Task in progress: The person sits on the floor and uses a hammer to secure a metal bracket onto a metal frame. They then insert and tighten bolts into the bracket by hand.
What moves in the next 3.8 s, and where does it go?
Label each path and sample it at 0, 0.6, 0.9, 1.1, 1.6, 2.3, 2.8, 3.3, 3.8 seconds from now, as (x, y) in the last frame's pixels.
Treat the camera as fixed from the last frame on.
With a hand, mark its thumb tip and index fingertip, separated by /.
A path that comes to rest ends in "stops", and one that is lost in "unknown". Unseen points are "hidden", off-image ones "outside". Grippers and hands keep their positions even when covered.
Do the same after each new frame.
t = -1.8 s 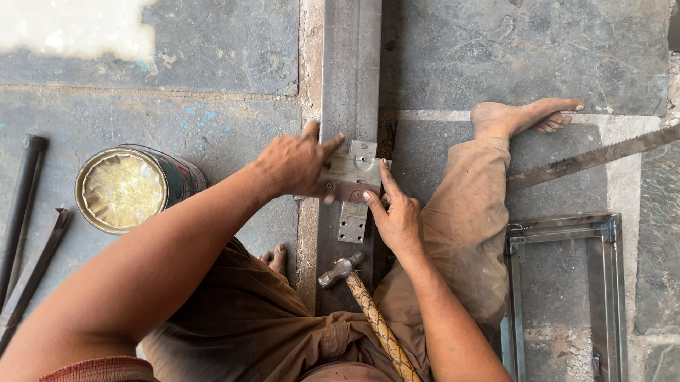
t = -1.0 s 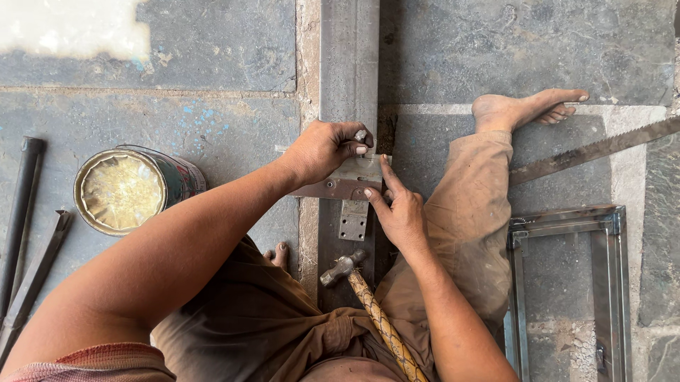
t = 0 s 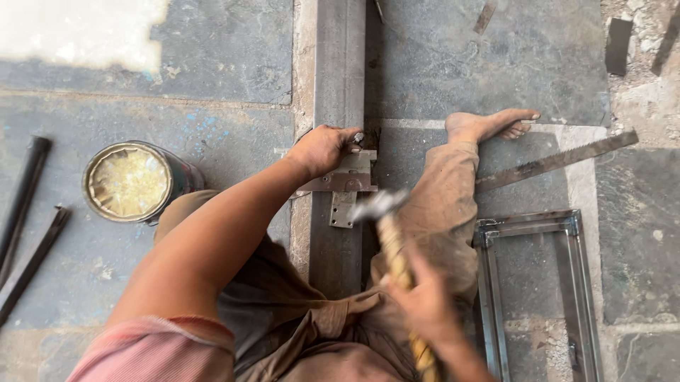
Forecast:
ball-peen hammer with yellow patterned handle: (395, 253) (462, 138) (550, 184) (407, 168) (384, 201) (397, 200) (383, 185) (386, 192) (405, 240)
large steel bracket plate with tabs and studs: (331, 173) (331, 175) (333, 175) (334, 173) (339, 179) (330, 175) (328, 177) (331, 177) (343, 134)
thin steel punch: (358, 139) (360, 141) (364, 141) (363, 138) (360, 150) (329, 137) (329, 136) (333, 138) (316, 101)
left hand: (354, 147)/(360, 128) (356, 150)/(360, 137) (359, 151)/(362, 141) (358, 150)/(365, 137) (355, 149)/(363, 139) (336, 164)/(317, 152) (335, 164)/(316, 153) (338, 164)/(320, 153) (329, 135)/(313, 120)
right hand: (386, 276)/(404, 228) (446, 177)/(466, 147) (436, 179)/(442, 152) (407, 199)/(418, 152) (380, 229)/(396, 187) (400, 234)/(412, 208) (398, 207)/(403, 190) (394, 213)/(407, 188) (410, 242)/(396, 237)

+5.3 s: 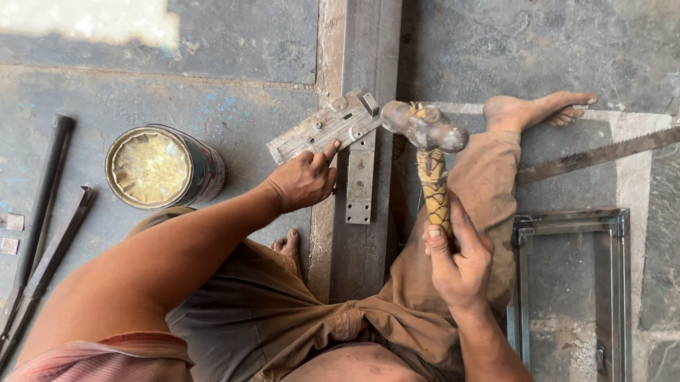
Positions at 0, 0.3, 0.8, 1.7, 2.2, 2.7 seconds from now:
ball-peen hammer with yellow patterned handle: (433, 186) (425, 177) (422, 189) (392, 179) (395, 199) (450, 200)
large steel bracket plate with tabs and studs: (323, 129) (338, 145) (329, 137) (325, 134) (346, 113) (349, 125)
thin steel punch: hidden hidden (323, 191) (314, 168) (314, 107) (327, 108)
left hand: (324, 176)/(312, 171) (329, 182)/(327, 172) (317, 174)/(305, 170) (338, 161)/(322, 177) (342, 122)/(326, 104) (341, 127)/(328, 112)
right hand: (430, 225)/(444, 186) (423, 215)/(436, 182) (423, 219)/(437, 187) (394, 204)/(407, 181) (401, 228)/(413, 204) (439, 242)/(453, 207)

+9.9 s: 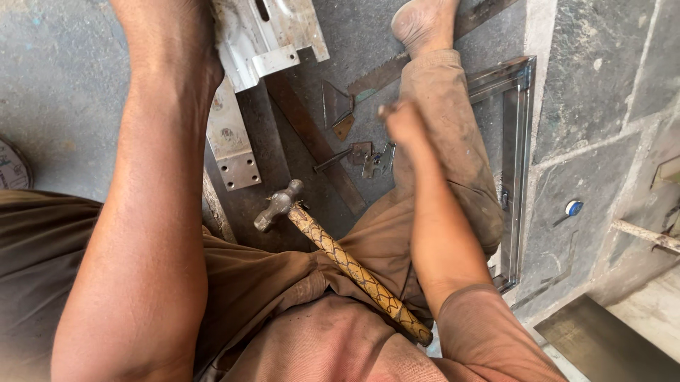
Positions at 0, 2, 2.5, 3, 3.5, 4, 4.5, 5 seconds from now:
right hand: (379, 109)/(383, 120) (391, 127)/(398, 127) (388, 122)/(398, 128) (382, 118)/(383, 128) (370, 127)/(377, 121) (379, 119)/(374, 118) (353, 155)/(358, 138) (352, 138)/(357, 133)

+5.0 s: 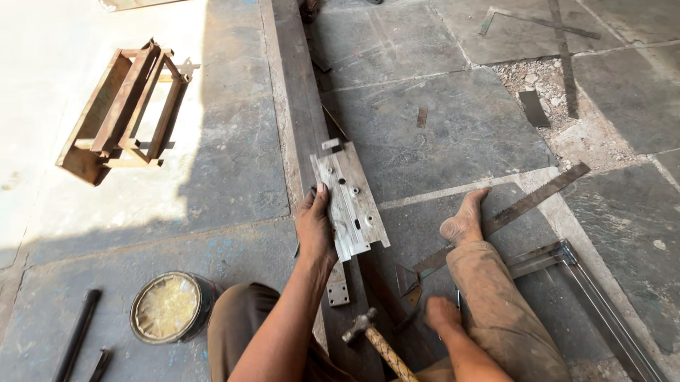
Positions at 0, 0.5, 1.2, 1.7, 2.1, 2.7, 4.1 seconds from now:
large steel bracket plate with tabs and studs: (348, 199) (399, 231) (345, 312) (359, 311) (393, 303) (379, 307) (382, 303)
thin steel punch: (313, 192) (364, 216) (319, 306) (329, 310) (363, 299) hidden (354, 301)
small rusty square plate: hidden (489, 290) (370, 358) (365, 343) (383, 343) (370, 340) (375, 344)
left hand: (321, 185)/(333, 181) (379, 212)/(390, 206) (330, 306)/(337, 301) (368, 326)/(339, 289) (376, 305)/(374, 282) (355, 293)/(362, 297) (341, 303)/(364, 289)
right hand: (425, 309)/(430, 305) (485, 284)/(484, 276) outside/(368, 336) (451, 361)/(444, 347) (452, 357)/(441, 349) (409, 365)/(412, 327) (389, 370)/(389, 323)

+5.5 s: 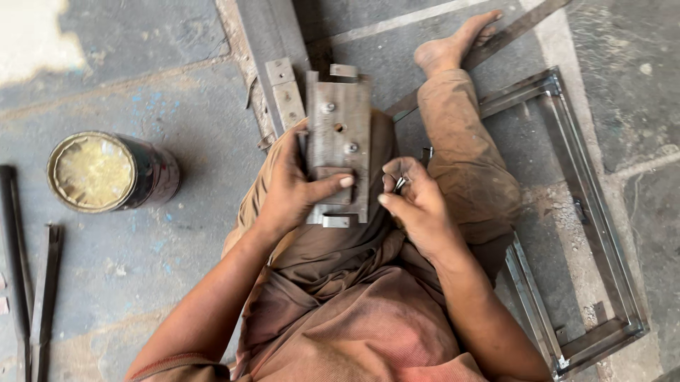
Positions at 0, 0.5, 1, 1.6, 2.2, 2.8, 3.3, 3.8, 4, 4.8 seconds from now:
large steel bracket plate with tabs and studs: (339, 146) (366, 134) (387, 139) (394, 147) (396, 149) (402, 147) (410, 149) (401, 134) (396, 133) (400, 146)
thin steel punch: (302, 140) (323, 133) (346, 137) (353, 141) (354, 144) (360, 145) (371, 147) (362, 139) (355, 140) (362, 142)
small rusty square plate: (335, 186) (356, 178) (375, 183) (379, 192) (381, 194) (389, 191) (399, 189) (386, 176) (383, 177) (391, 183)
small steel bolts: (399, 184) (430, 200) (438, 210) hidden hidden hidden hidden (450, 199) (444, 204) (422, 190)
left hand: (350, 178)/(324, 128) (373, 169)/(349, 109) (393, 177)/(370, 115) (397, 187)/(375, 122) (396, 189)/(373, 121) (405, 188)/(380, 124) (414, 178)/(394, 133) (399, 164)/(385, 128) (395, 167)/(379, 130) (403, 171)/(386, 128)
right hand: (380, 201)/(382, 170) (434, 200)/(431, 188) (448, 197)/(446, 197) (413, 204)/(406, 190) (417, 208)/(415, 194) (434, 203)/(430, 177) (443, 193)/(440, 179) (464, 188)/(447, 165) (454, 191)/(444, 175) (430, 195)/(431, 181)

